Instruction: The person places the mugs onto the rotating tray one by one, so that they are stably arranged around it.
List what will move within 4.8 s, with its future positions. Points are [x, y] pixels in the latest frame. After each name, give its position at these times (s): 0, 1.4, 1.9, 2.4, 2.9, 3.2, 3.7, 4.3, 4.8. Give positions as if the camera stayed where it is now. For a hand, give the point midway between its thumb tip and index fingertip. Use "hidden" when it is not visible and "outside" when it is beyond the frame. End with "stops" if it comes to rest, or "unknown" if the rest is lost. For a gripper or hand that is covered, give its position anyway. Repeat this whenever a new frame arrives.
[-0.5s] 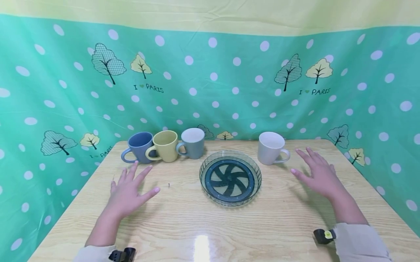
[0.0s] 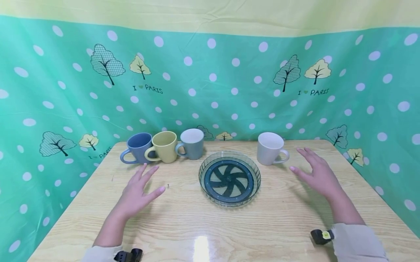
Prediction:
left hand: [156, 177] [174, 176] [180, 175] [187, 175] [192, 174] [194, 175] [197, 175] stops
right hand: [294, 158] [295, 158] [293, 155] [291, 153] [289, 152] [287, 152] [285, 154] [284, 156] [282, 159]

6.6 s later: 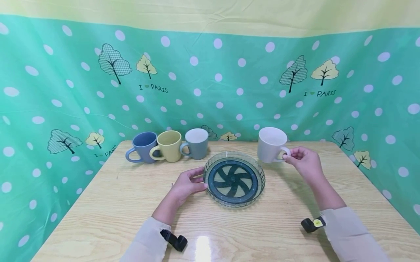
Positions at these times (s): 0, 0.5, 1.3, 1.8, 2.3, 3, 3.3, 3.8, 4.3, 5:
white mug: [272, 145] [269, 144] [260, 144] [258, 143] [251, 144] [242, 147] [239, 149] [236, 153] stops
right hand: [285, 155] [285, 155] [277, 154] [274, 153] [267, 153] [258, 155] [255, 155] stops

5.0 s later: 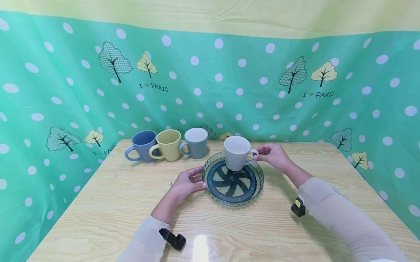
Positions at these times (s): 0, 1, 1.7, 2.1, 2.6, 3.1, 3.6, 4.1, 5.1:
left hand: [202, 177] [202, 177] [201, 177] [202, 177] [201, 176] [199, 175] [198, 171] [196, 170] [189, 169]
right hand: [253, 156] [255, 154] [259, 160] [265, 162] [265, 165] [266, 168] [266, 168] [266, 169] [263, 174]

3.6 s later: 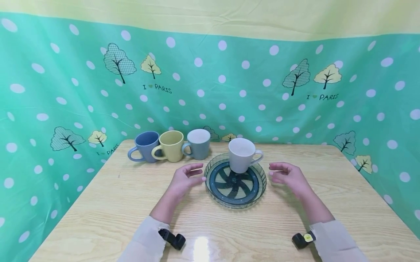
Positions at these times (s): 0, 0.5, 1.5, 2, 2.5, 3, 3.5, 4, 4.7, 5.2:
left hand: [201, 173] [199, 171] [192, 170] [189, 170] [187, 171] [184, 173] [178, 173] [169, 173] [157, 168] [149, 164]
right hand: [269, 170] [269, 171] [266, 176] [264, 179] stops

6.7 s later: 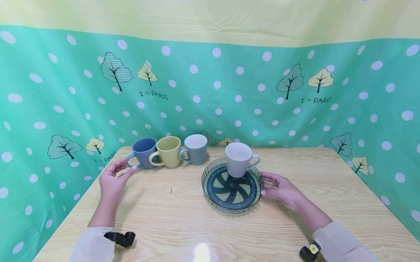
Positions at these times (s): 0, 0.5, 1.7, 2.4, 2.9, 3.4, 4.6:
dark blue mug: [145, 153] [145, 153] [145, 153] [144, 153] [142, 155] [138, 158] [133, 164]
left hand: [126, 164] [122, 162] [123, 161] [125, 161] [123, 165] [118, 169] [110, 174]

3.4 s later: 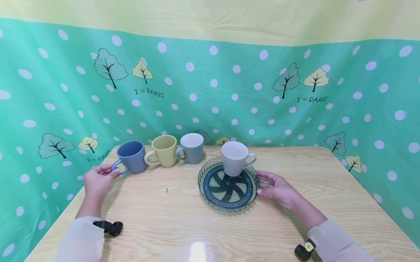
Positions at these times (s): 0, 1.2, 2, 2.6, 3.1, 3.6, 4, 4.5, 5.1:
dark blue mug: [133, 157] [128, 163] [133, 164] [138, 167] [144, 166] [153, 166] [158, 166] [166, 168] [179, 168]
left hand: [112, 169] [104, 174] [106, 175] [112, 176] [119, 176] [127, 174] [132, 174] [141, 175] [153, 176]

